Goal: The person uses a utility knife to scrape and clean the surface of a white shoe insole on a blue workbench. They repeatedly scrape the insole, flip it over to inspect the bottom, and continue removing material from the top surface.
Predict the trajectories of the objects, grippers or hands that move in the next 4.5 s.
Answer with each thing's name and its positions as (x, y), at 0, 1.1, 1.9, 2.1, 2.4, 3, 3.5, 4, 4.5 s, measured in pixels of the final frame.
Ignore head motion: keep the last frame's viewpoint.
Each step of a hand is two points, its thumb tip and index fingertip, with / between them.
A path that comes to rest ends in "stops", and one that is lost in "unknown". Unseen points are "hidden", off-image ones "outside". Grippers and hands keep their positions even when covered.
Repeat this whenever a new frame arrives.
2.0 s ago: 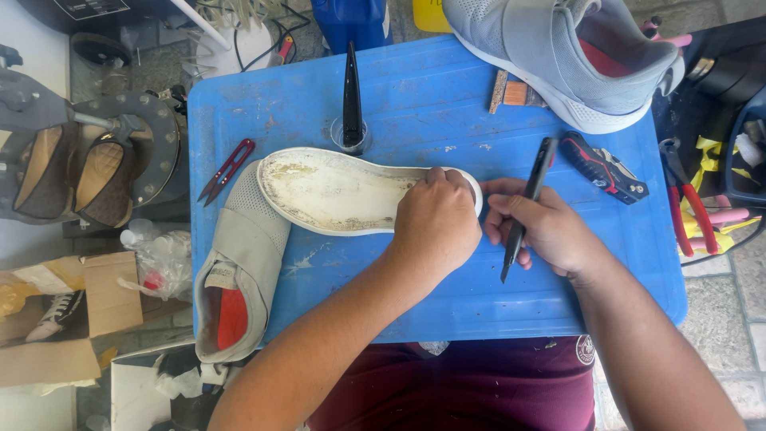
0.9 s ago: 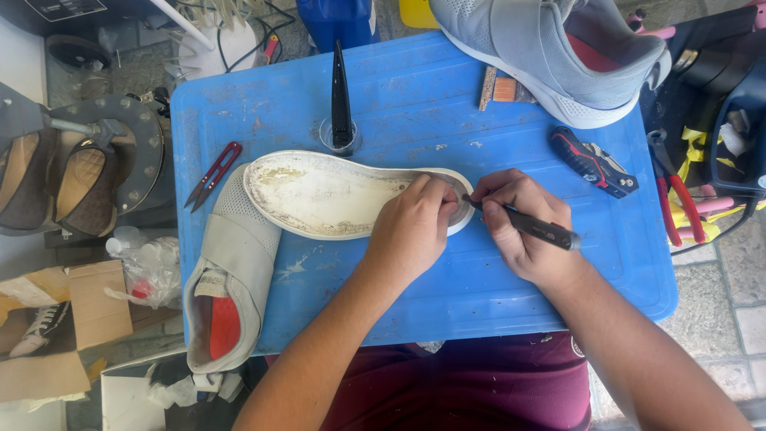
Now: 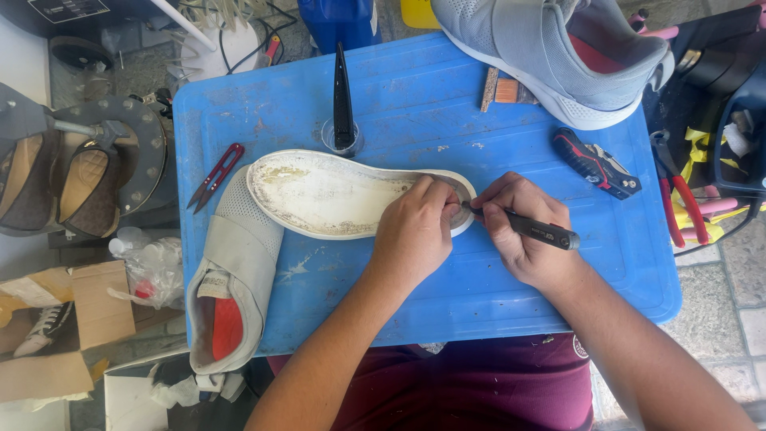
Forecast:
slim grey and red utility knife: (524, 225) (528, 212) (533, 220) (526, 224) (524, 209) (533, 199) (579, 173) (539, 177) (530, 186)
right hand: (488, 204)/(496, 211) (498, 193)/(502, 207) (499, 200)/(504, 211) (489, 203)/(496, 213) (491, 195)/(492, 206) (503, 190)/(502, 201) (529, 185)/(553, 156) (488, 201)/(515, 173) (483, 205)/(512, 183)

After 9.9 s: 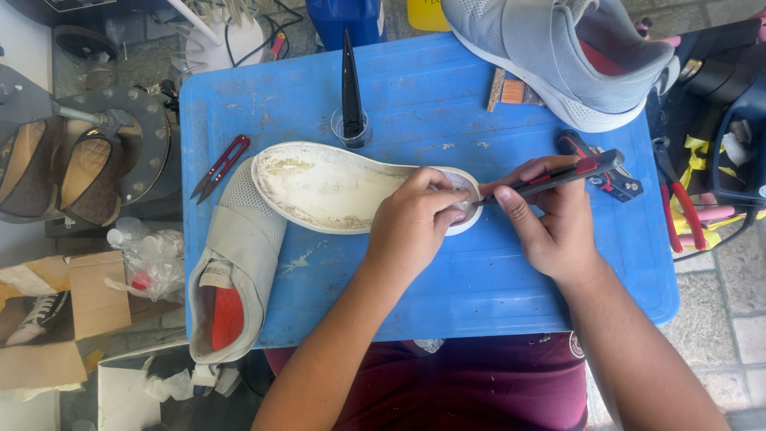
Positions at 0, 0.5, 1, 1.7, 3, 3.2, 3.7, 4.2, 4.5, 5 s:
white shoe sole with yellowish glue residue: (361, 192) (362, 194) (358, 192) (363, 192) (458, 261) (455, 266) (413, 272) (434, 277) (431, 282) (437, 285)
slim grey and red utility knife: (551, 181) (548, 180) (576, 172) (518, 179) (530, 187) (526, 184) (493, 197) (498, 214) stops
blue-grey sneaker upper: (560, 53) (560, 53) (560, 53) (560, 53) (560, 53) (560, 53) (560, 53) (560, 53) (573, 15) outside
white shoe sole with grey scuffs: (545, 96) (545, 96) (545, 96) (545, 96) (545, 96) (545, 96) (545, 96) (545, 96) (544, 68) (543, 32)
left hand: (464, 213)/(470, 197) (452, 196)/(449, 192) (425, 186)/(422, 185) (278, 157)/(263, 144) (410, 159)/(412, 131) (397, 164)/(397, 149) (354, 178)/(353, 165) (390, 168)/(392, 156) (387, 171)/(387, 160) (463, 115)/(449, 102)
right hand: (504, 192)/(532, 175) (499, 195)/(525, 175) (524, 184)/(553, 173) (489, 192)/(505, 181) (509, 181)/(511, 189) (506, 180)/(507, 188) (484, 208)/(476, 177) (584, 96)/(624, 47) (598, 79)/(650, 67) (680, 34)/(699, 47)

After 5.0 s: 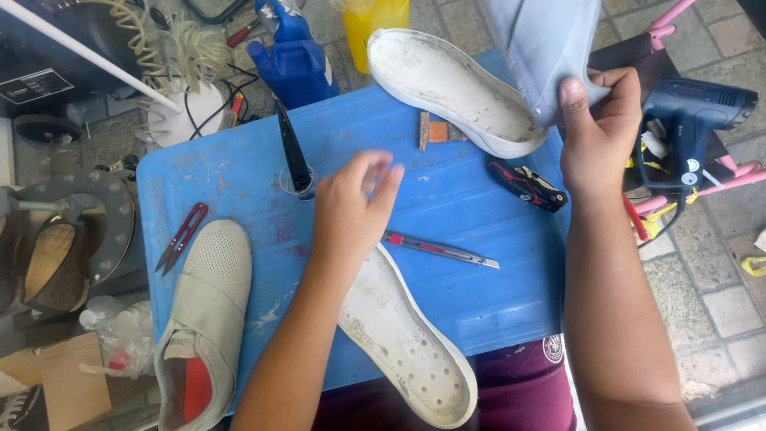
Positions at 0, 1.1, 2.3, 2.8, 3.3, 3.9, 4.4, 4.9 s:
white shoe sole with yellowish glue residue: (393, 333) (393, 333) (393, 333) (400, 322) (402, 326) (406, 298) (413, 294) (380, 291)
blue-grey sneaker upper: (545, 42) (612, 46) (476, 84) (474, 97) (462, 111) stops
white shoe sole with grey scuffs: (455, 93) (447, 84) (461, 120) (463, 133) (458, 146) stops
left hand: (399, 169)/(387, 159) (385, 91)/(363, 50) (401, 124)/(382, 87) (342, 241)/(337, 217) (352, 226)/(348, 214) (346, 232)/(368, 171) (363, 230)/(371, 172) (309, 228)/(336, 166)
right hand: (571, 83)/(591, 90) (631, 95)/(612, 94) (517, 116)/(547, 113) (515, 129)/(541, 120) (396, 251)/(391, 230) (404, 215)/(409, 209) (412, 202)/(416, 205) (408, 240)/(407, 234)

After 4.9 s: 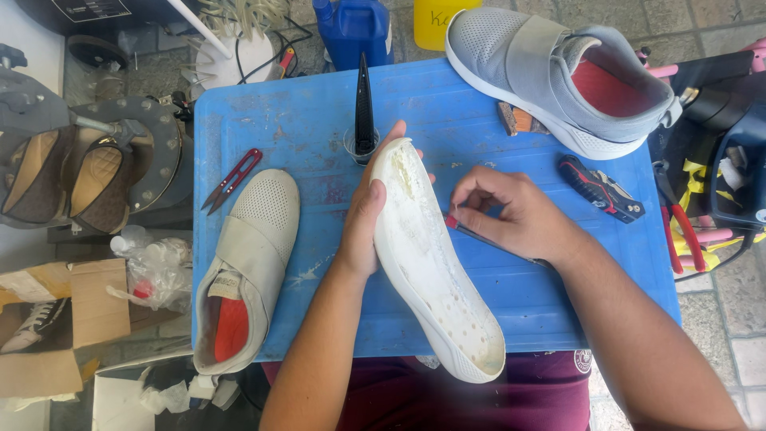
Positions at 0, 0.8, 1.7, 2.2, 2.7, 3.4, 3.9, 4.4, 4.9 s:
white shoe sole with yellowish glue residue: (430, 261) (439, 257) (433, 222) (433, 211) (435, 212) (437, 210) stops
slim grey and red utility knife: (491, 241) (491, 241) (562, 232) (514, 237) (490, 233) (505, 230) (517, 228) (522, 226) (518, 239)
left hand: (372, 184)/(398, 129) (389, 202)/(445, 186) (428, 231)/(452, 197) (436, 213)/(443, 173) (439, 210)/(441, 167) (446, 211)/(443, 164) (437, 211)/(446, 175) (437, 213)/(451, 182) (432, 208)/(448, 180)
right hand: (458, 216)/(457, 209) (463, 237)/(454, 229) (535, 239)/(530, 230) (556, 271)/(504, 241) (486, 303)/(451, 278) (474, 249)/(467, 234) (463, 249)/(463, 241) (458, 238)/(468, 235) (457, 250)/(465, 248)

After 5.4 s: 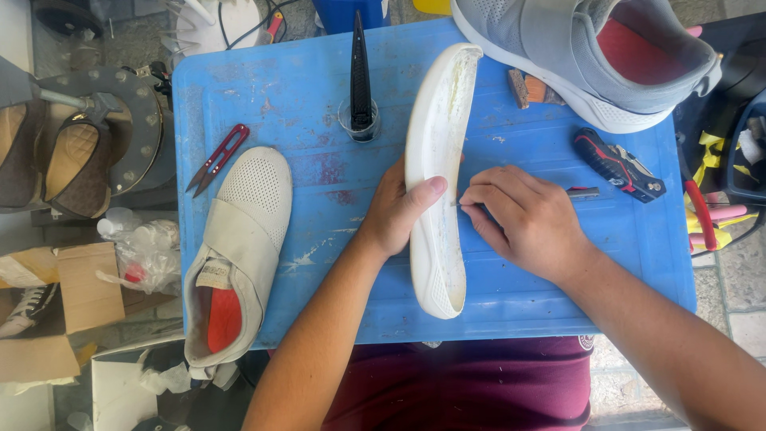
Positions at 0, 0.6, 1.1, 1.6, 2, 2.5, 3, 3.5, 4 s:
slim grey and red utility knife: (535, 196) (532, 215) (535, 238) (536, 222) (540, 218) (542, 211) (541, 210) (532, 202) (543, 216)
right hand: (467, 212)/(471, 200) (466, 230)/(466, 220) (469, 264)/(466, 252) (474, 256)/(467, 243) (474, 249)/(472, 238) (475, 248)/(470, 234) (490, 239)/(466, 219) (486, 237)/(464, 225) (490, 246)/(471, 233)

